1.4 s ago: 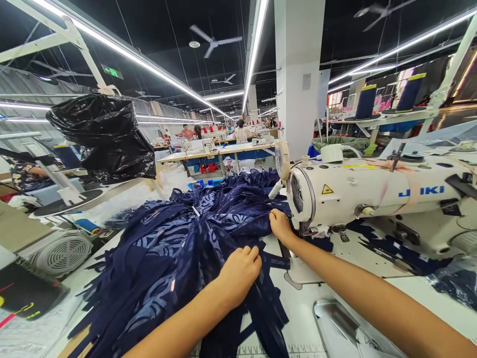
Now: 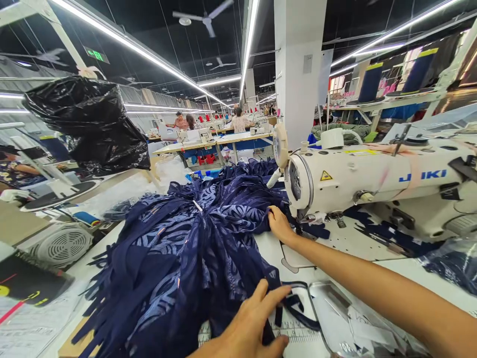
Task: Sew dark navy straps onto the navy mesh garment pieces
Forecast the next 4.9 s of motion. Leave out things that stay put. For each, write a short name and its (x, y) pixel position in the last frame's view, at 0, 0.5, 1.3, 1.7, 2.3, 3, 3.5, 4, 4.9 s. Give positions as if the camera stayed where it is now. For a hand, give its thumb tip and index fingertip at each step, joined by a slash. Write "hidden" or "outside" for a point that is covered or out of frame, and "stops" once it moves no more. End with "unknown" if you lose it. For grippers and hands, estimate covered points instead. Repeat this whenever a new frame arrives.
bundle of navy mesh garment pieces: (190, 244) (197, 233) stops
navy mesh garment piece with strap ends: hidden (299, 247) (292, 244) (306, 259) (310, 265) (305, 270) (300, 239) (301, 240) (300, 244)
white garment label: hidden hidden hidden (344, 293) (323, 265) (316, 262) (303, 239) hidden hidden
metal thread snips: (388, 240) (388, 240) (388, 240) (388, 240) (388, 240) (388, 240) hidden hidden (307, 235)
left hand: (274, 335)/(282, 283) (290, 265)/(301, 256) (302, 243)/(293, 252) (324, 256)/(313, 264) (332, 259)/(323, 265) (328, 262)/(320, 265) (309, 237)/(308, 247) (308, 249)/(303, 253) (301, 252)/(297, 256)
right hand: (270, 213)/(263, 208) (316, 247)/(306, 243) (366, 327)/(359, 318) (364, 306)/(370, 321) (329, 255)/(328, 261) (320, 253)/(321, 257) (345, 221)/(347, 231) (348, 206)/(335, 201) (312, 241)/(309, 242)

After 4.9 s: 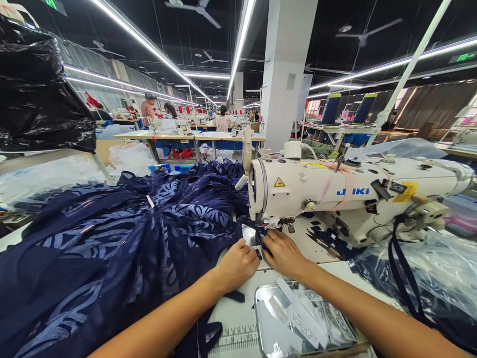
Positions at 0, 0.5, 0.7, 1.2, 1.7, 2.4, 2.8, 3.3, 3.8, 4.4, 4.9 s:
navy mesh garment piece with strap ends: (256, 251) (259, 247) (260, 247) (261, 247) (260, 245) (259, 245) (259, 238) (259, 238) (258, 236) stops
metal thread snips: (262, 242) (323, 244) stops
left hand: (255, 258)/(251, 263) (256, 253)/(253, 261) (259, 252)/(255, 259) (259, 256)/(256, 260) (259, 256)/(255, 262) (257, 256)/(253, 260) (260, 258)/(261, 260) (262, 255)/(262, 258) (263, 249)/(264, 251) (254, 250)/(260, 246) (250, 243)/(259, 236)
right hand: (266, 248)/(264, 249) (268, 243)/(270, 251) (266, 243)/(268, 252) (269, 248)/(264, 254) (272, 257)/(264, 260) (274, 260)/(265, 261) (274, 247)/(262, 247) (275, 245)/(261, 242) (275, 242)/(261, 237) (273, 241)/(262, 238) (265, 251)/(260, 246)

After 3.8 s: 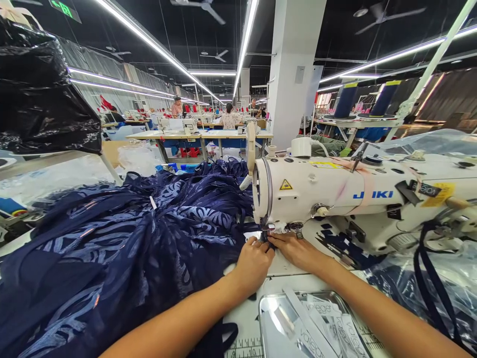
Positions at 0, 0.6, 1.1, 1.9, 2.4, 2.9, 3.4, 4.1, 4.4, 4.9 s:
left hand: (269, 253)/(269, 255) (259, 255)/(266, 250) (254, 247)/(265, 240) (257, 262)/(252, 267) (250, 258)/(253, 253) (256, 255)/(267, 248) (255, 254)/(265, 246) (258, 247)/(252, 242) (257, 246)/(254, 238) (254, 241)/(259, 232)
right hand: (282, 246)/(267, 240) (279, 245)/(267, 241) (271, 256)/(265, 250) (276, 253)/(267, 254) (276, 253)/(266, 254) (276, 252)/(266, 252) (273, 253)/(266, 247) (268, 260)/(265, 241) (275, 246)/(272, 236) (290, 252)/(282, 255)

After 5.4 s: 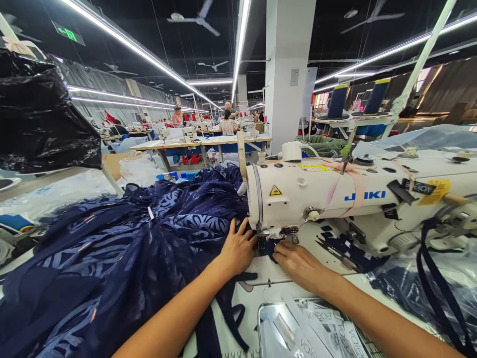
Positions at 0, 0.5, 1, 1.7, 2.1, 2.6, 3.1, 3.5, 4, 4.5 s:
left hand: (253, 247)/(258, 239) (256, 244)/(257, 240) (254, 244)/(256, 239) (254, 245)/(258, 240) (253, 244)/(258, 239) (253, 244)/(258, 239) (255, 242)/(258, 237) (252, 242)/(255, 236) (255, 314)/(278, 304) (192, 327)/(201, 329)
right hand: (280, 259)/(278, 265) (279, 258)/(275, 262) (285, 248)/(278, 251) (283, 258)/(279, 264) (283, 257)/(276, 264) (281, 259)/(276, 265) (278, 258)/(273, 260) (288, 248)/(280, 250) (294, 251)/(281, 248) (293, 252)/(281, 249)

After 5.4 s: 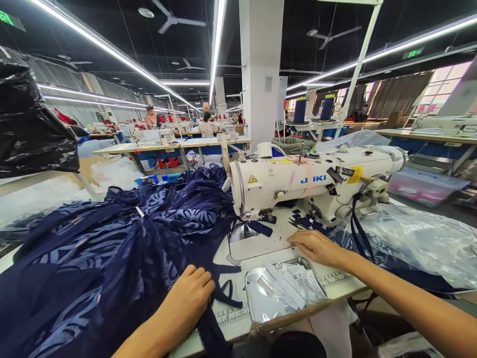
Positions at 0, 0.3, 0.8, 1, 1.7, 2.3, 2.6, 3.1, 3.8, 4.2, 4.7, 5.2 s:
navy mesh garment piece with strap ends: (220, 268) (220, 268) (220, 268) (220, 268) (243, 242) (243, 246) (239, 244) (233, 249) (237, 249) (238, 245) (244, 227) (248, 241)
white garment label: hidden hidden hidden hidden hidden (313, 272) (302, 259) (242, 247) (242, 249) (243, 248) hidden hidden
metal thread snips: (302, 227) (302, 227) (302, 227) (302, 227) (302, 227) (302, 227) (302, 227) (302, 227) (302, 227) (302, 227) (302, 227) (292, 220)
left hand: (204, 288)/(208, 299) (207, 285)/(209, 299) (199, 286)/(209, 296) (198, 287)/(207, 302) (252, 242)/(248, 246) (254, 247)/(248, 254) (252, 246)/(247, 253) (246, 242)/(243, 253) (247, 247)/(244, 253) (248, 247)/(246, 252) (243, 235)/(244, 244) (250, 246)/(247, 252)
right hand: (296, 243)/(284, 246) (290, 242)/(273, 241) (326, 258)/(315, 260) (309, 242)/(303, 245) (316, 251)/(320, 257) (313, 274)/(310, 273) (305, 251)/(309, 255) (244, 239)/(250, 242) (246, 242)/(251, 245) (247, 243)/(251, 246) (288, 200)/(278, 199) (291, 207)/(286, 208)

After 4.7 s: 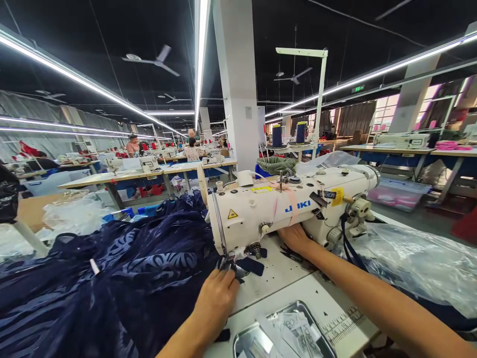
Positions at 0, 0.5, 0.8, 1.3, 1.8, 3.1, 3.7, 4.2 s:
navy mesh garment piece with strap ends: (233, 271) (238, 288) (237, 290) (235, 293) (233, 294) (231, 298) (229, 294) (231, 289)
metal thread snips: (292, 256) (286, 253) (267, 264) (244, 272) (239, 273) (297, 258) stops
left hand: (230, 284)/(233, 297) (240, 296)/(237, 305) (240, 300)/(235, 307) (231, 305)/(227, 316) (232, 305)/(227, 316) (229, 304)/(225, 316) (228, 299)/(226, 311) (221, 294)/(228, 302)
right hand: (279, 229)/(268, 228) (284, 237)/(278, 238) (276, 270)/(271, 274) (251, 283)/(247, 288) (244, 286)/(243, 291) (257, 269)/(252, 276) (275, 269)/(262, 268) (338, 276)/(333, 285)

